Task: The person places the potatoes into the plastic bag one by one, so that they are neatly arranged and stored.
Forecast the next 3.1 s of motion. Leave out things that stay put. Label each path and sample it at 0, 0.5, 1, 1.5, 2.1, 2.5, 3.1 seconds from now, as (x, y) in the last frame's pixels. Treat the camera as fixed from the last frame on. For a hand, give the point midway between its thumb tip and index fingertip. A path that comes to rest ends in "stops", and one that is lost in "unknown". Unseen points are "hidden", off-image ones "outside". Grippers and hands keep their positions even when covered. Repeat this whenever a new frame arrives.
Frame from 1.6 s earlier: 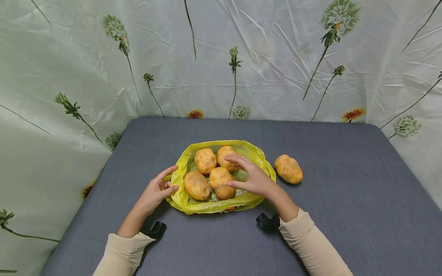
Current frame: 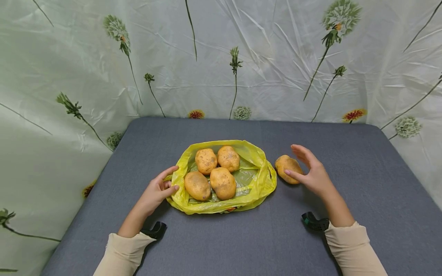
yellow-brown potato: (289, 169) (289, 169) (289, 170) (291, 165) (288, 158) (277, 153) (251, 153)
right hand: (289, 160) (292, 165) (291, 168) (294, 164) (291, 159) (282, 155) (255, 155)

